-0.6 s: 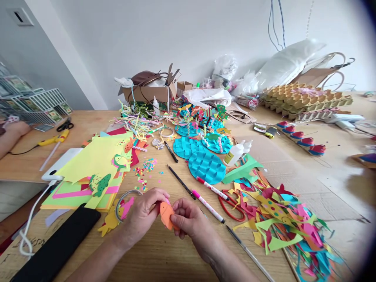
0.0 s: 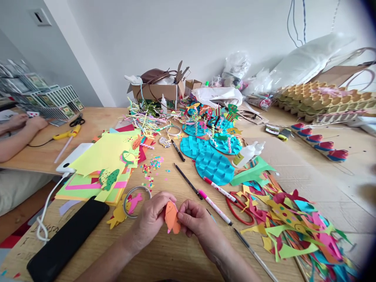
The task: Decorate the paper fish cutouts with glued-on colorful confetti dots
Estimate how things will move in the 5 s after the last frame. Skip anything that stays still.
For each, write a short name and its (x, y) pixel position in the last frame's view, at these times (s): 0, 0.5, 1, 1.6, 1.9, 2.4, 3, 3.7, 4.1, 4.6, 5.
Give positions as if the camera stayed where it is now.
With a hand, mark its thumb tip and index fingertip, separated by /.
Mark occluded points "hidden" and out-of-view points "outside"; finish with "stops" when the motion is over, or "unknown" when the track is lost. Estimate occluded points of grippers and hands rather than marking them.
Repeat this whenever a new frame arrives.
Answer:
small pink paper fish: (169, 229) (174, 229) (181, 231) (178, 212) (179, 211) hidden hidden hidden hidden hidden hidden
roll of tape: (137, 202) (137, 202) (137, 202) (138, 202) (138, 201) (132, 197) (132, 202) (133, 204) (132, 206) (126, 206) (123, 204)
left hand: (168, 208)/(176, 206) (165, 208)/(171, 206) (161, 215)/(168, 205) (131, 216)/(138, 205) (134, 216)/(138, 217) (127, 211)/(131, 214) (129, 216)/(130, 222) (128, 218)/(130, 223) (127, 221)/(129, 227) (121, 223)/(125, 225) (118, 222)/(120, 223)
right hand: (175, 212)/(181, 217) (180, 214)/(181, 213) (187, 215)/(183, 218) (190, 216)/(187, 220) (187, 221)/(186, 221) (187, 222)/(187, 221) (187, 220)/(186, 221) (186, 225)/(185, 221) (188, 223)/(186, 223) (147, 202)/(144, 201) (137, 200)/(136, 198)

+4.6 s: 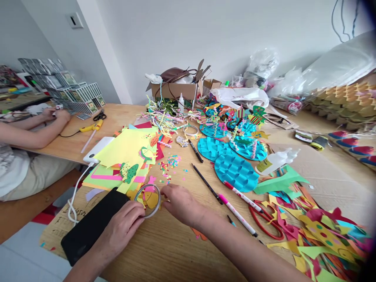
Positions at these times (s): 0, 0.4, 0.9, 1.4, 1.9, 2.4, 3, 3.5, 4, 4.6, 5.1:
roll of tape: (147, 201) (145, 198) (141, 195) (148, 205) (145, 210) (145, 208) (145, 208) (145, 210) (144, 212) (141, 213) (141, 213)
bright pink paper fish: (150, 186) (150, 186) (150, 186) (150, 186) (150, 186) (150, 186) (150, 186) (150, 186) (146, 193) (145, 197) (147, 194)
left hand: (142, 216)/(145, 219) (139, 215)/(141, 216) (135, 211)/(136, 212) (140, 219)/(141, 221) (139, 226)/(140, 229) (152, 219)/(162, 212) (149, 221)/(161, 213) (145, 213)/(154, 206) (142, 213)/(148, 211) (138, 204)/(144, 199) (142, 199)/(147, 195)
right hand: (166, 200)/(162, 198) (156, 196)/(154, 194) (156, 201)/(157, 194) (172, 183)/(170, 183) (161, 196)/(161, 191) (168, 184)/(164, 183) (162, 196)/(162, 190) (161, 193)/(158, 188) (158, 194)/(155, 186) (154, 193)/(154, 190) (155, 191)/(152, 188)

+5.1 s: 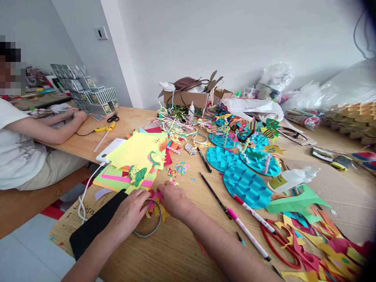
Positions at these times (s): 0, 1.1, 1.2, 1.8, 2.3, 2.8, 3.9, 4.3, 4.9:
roll of tape: (147, 218) (149, 215) (151, 213) (147, 212) (141, 213) (143, 217) (137, 203) (137, 206) (141, 229)
bright pink paper fish: (154, 200) (168, 197) (171, 197) (183, 200) (165, 230) stops
round yellow paper fish: (164, 212) (174, 213) (177, 211) (189, 216) (179, 247) stops
left hand: (149, 203)/(154, 200) (144, 231)/(144, 239) (145, 229)/(146, 238) (144, 227)/(146, 235) (138, 230)/(141, 237) (140, 233)/(143, 241) (138, 221)/(138, 225) (137, 223)/(138, 229) (135, 248)/(138, 257)
right hand: (161, 197)/(159, 193) (180, 202)/(172, 198) (182, 201)/(173, 196) (195, 205)/(188, 204) (174, 210)/(171, 208) (172, 198)/(170, 200) (213, 225)/(206, 222) (161, 208)/(162, 201) (162, 205)/(161, 199)

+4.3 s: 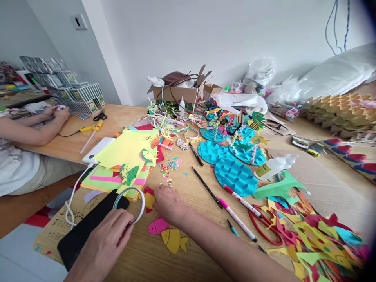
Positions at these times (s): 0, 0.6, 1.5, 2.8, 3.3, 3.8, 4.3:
roll of tape: (129, 205) (134, 227) (142, 230) stops
slim yellow paper fish: (149, 201) (147, 199) (200, 214) (174, 213) (178, 213) (187, 213) (194, 205)
red paper fish: (148, 193) (148, 193) (152, 198) (170, 197) (174, 199) (174, 196) (184, 197)
left hand: (131, 222)/(131, 228) (130, 246)/(133, 255) (147, 192)/(156, 192) (166, 201)/(172, 207) (169, 190)/(174, 187) (171, 186)/(169, 179) (181, 187)/(174, 188)
right hand: (155, 205)/(156, 198) (156, 202)/(155, 196) (208, 222)/(202, 218) (177, 219)/(178, 225) (186, 218)/(182, 223) (192, 218)/(192, 224) (197, 209)/(203, 215)

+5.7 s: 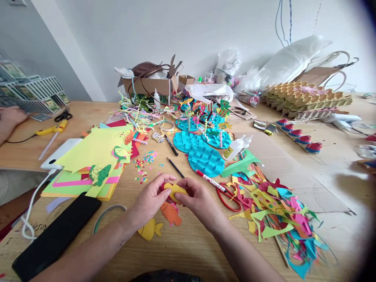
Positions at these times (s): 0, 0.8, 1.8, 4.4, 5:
roll of tape: (110, 222) (113, 226) (113, 219) (121, 150) (119, 150)
round yellow paper fish: (149, 229) (149, 229) (146, 229) (121, 151) (121, 150)
slim yellow paper fish: (176, 191) (167, 213) (175, 209) stops
red paper fish: (170, 197) (166, 219) hidden (172, 220) (172, 220)
left hand: (174, 189)/(177, 179) (109, 241)/(126, 206) (108, 233)/(124, 202) (123, 155)/(124, 144) (174, 188)/(187, 185)
right hand: (175, 194)/(176, 191) (175, 212)/(171, 214) (156, 226)/(148, 226) (227, 210)/(220, 212) (225, 235)/(218, 234)

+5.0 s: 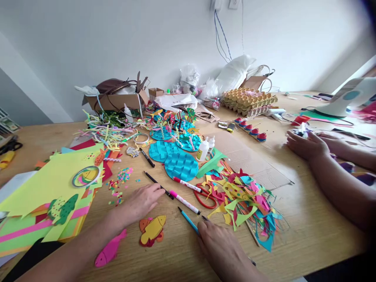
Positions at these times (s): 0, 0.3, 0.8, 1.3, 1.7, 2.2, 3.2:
blue marker pen: (190, 222) (193, 225) (199, 232) (169, 227) (175, 225) (179, 225) (178, 217)
grey pen with black tip: (205, 219) (207, 222) (213, 224) (215, 231) (201, 199) (194, 220) (194, 220)
white marker with pink cap: (185, 203) (185, 203) (185, 203) (185, 203) (185, 203) (188, 196) (180, 184)
white marker with red cap: (187, 185) (187, 185) (187, 185) (187, 185) (187, 185) (187, 184) (178, 178)
right hand: (206, 236)/(201, 237) (209, 240)/(204, 240) (216, 251)/(213, 253) (233, 245)/(226, 243) (211, 213)/(209, 217) (199, 203)/(194, 199) (179, 191)/(177, 190)

